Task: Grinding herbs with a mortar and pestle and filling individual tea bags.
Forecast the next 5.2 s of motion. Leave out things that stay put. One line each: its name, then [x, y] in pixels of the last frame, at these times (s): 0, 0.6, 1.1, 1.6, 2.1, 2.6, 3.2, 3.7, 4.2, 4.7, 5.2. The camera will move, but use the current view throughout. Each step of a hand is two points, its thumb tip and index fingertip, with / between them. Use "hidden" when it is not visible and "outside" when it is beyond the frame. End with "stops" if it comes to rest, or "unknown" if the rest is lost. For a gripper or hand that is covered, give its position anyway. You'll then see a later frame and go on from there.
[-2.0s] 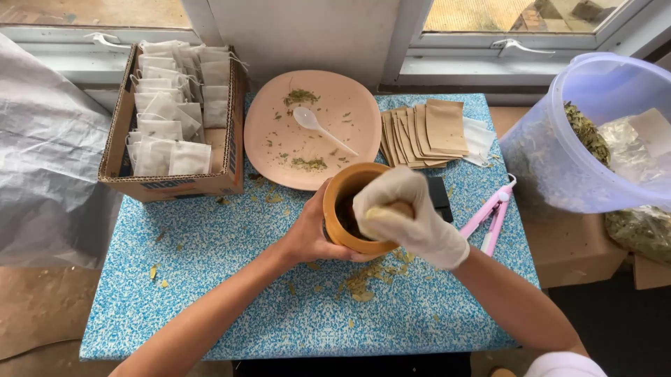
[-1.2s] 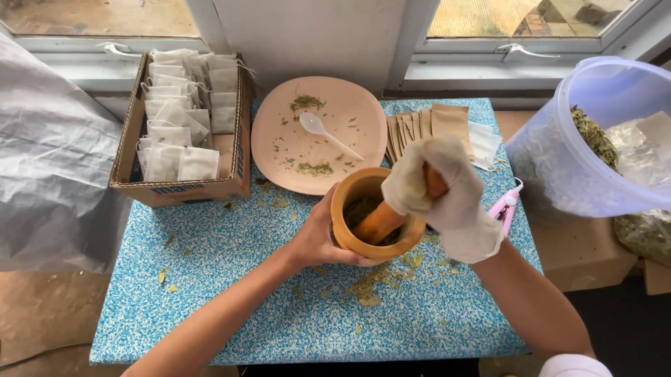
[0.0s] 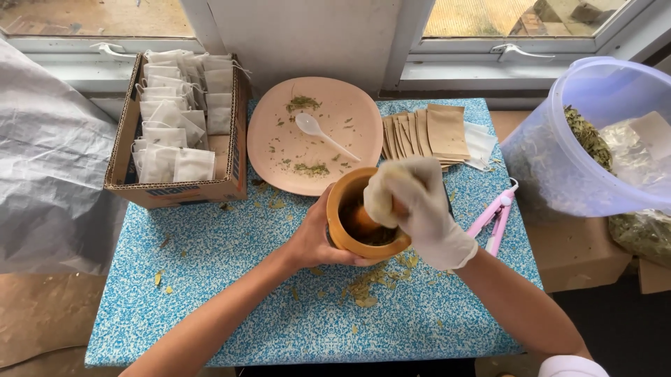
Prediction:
wooden pestle: [382, 213] [392, 205] [385, 218] [382, 216] [397, 217] [395, 212] [388, 207] [405, 211] [379, 226] [404, 210] [377, 212]
right hand: [379, 171]/[391, 223] [368, 179]/[388, 221] [373, 179]/[390, 224] [379, 176]/[395, 215] [372, 230]/[393, 258] [393, 171]/[410, 210] [388, 158]/[395, 204] [459, 138]/[425, 208] [339, 243]/[352, 259] [436, 136]/[408, 206] [341, 235]/[361, 253]

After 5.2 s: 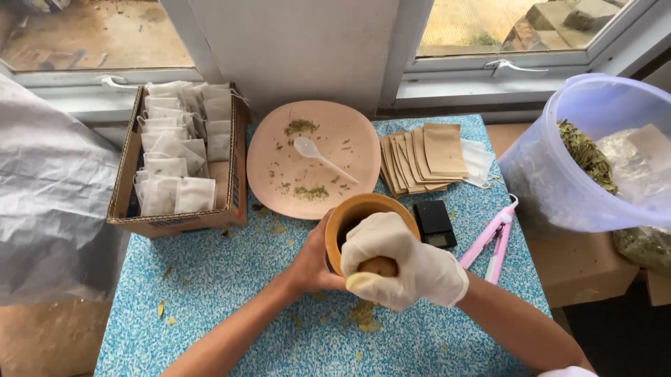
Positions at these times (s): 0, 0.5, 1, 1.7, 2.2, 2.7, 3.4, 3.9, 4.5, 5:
wooden pestle: [374, 251] [378, 233] [381, 247] [393, 248] [390, 247] [391, 235] [387, 244] [392, 248] [383, 259] [392, 245]
left hand: [369, 289]/[360, 201] [369, 290]/[360, 207] [371, 291]/[360, 205] [367, 295]/[364, 207] [366, 294]/[363, 208] [367, 293]/[363, 207] [366, 293]/[363, 207] [368, 292]/[347, 222] [365, 289]/[346, 232] [363, 297]/[345, 236]
right hand: [338, 276]/[358, 292] [372, 174]/[378, 203] [356, 243]/[372, 264] [407, 198]/[412, 245] [353, 252]/[379, 274] [385, 218]/[392, 255] [388, 212]/[384, 249] [440, 191]/[400, 246] [397, 227]/[380, 268] [432, 220]/[402, 256]

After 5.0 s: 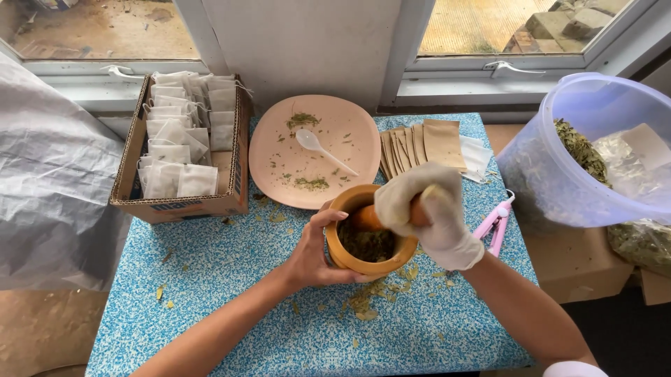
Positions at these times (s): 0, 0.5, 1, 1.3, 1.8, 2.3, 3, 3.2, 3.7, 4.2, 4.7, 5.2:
wooden pestle: [390, 216] [392, 233] [381, 225] [398, 233] [380, 230] [395, 218] [381, 229] [379, 256] [383, 245] [395, 251] [379, 250] [403, 247]
right hand: [428, 187]/[399, 229] [409, 192]/[405, 241] [359, 217]/[366, 249] [410, 188]/[400, 235] [350, 232]/[363, 252] [383, 206]/[395, 244] [386, 194]/[378, 239] [376, 295]/[382, 297] [357, 257]/[368, 268] [377, 287]/[392, 296] [360, 260]/[373, 285] [388, 253]/[413, 285]

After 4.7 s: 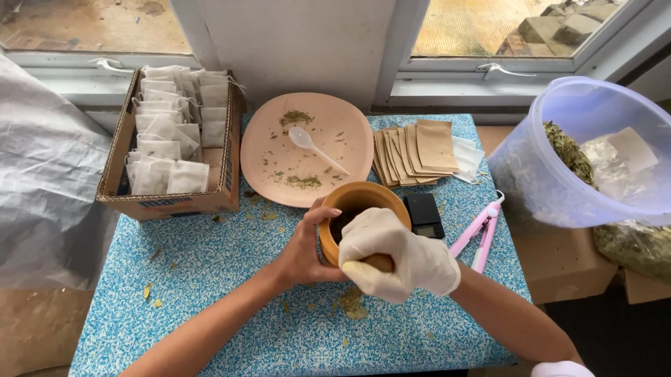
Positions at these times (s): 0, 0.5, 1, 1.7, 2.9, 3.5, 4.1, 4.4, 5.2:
wooden pestle: [370, 248] [393, 244] [379, 227] [377, 229] [381, 222] [370, 229] [392, 233] [389, 224] [401, 226]
right hand: [351, 258]/[364, 283] [377, 250]/[402, 283] [345, 229]/[370, 251] [343, 236]/[361, 258] [349, 220]/[376, 249] [346, 234]/[355, 253] [389, 200]/[403, 246] [365, 214]/[384, 249] [420, 172]/[413, 222]

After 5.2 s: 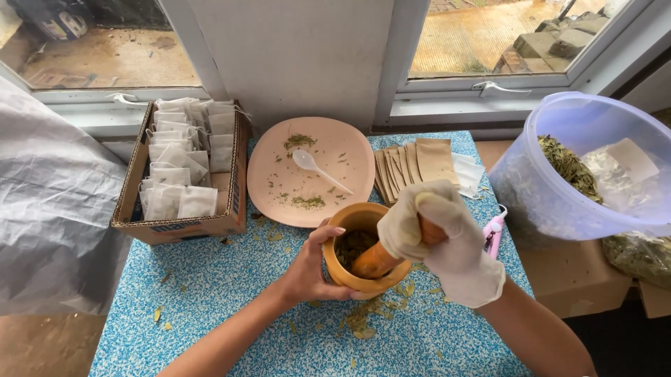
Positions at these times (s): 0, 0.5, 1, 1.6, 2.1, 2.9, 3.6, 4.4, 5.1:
wooden pestle: [398, 245] [392, 239] [402, 243] [380, 261] [398, 252] [379, 244] [388, 233] [381, 248] [384, 252]
right hand: [414, 192]/[410, 241] [369, 237]/[381, 266] [424, 192]/[421, 242] [348, 280]/[365, 298] [405, 211]/[404, 259] [347, 247]/[359, 268] [367, 229]/[375, 259] [367, 240]/[379, 271] [364, 237]/[375, 271]

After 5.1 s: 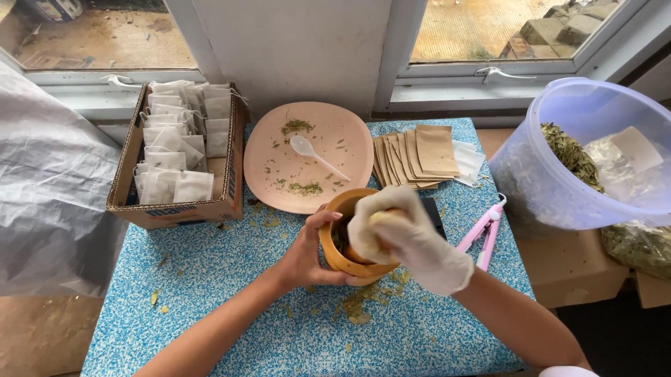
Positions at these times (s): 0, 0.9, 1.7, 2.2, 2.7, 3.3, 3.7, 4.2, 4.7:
wooden pestle: [379, 238] [380, 234] [389, 239] [372, 240] [380, 224] [378, 235] [373, 229] [385, 219] [372, 238]
right hand: [358, 223]/[369, 257] [387, 192]/[384, 236] [395, 209]/[393, 252] [339, 252]/[361, 269] [360, 214]/[379, 245] [371, 203]/[383, 239] [354, 219]/[369, 249] [354, 214]/[384, 246] [336, 247]/[359, 264]

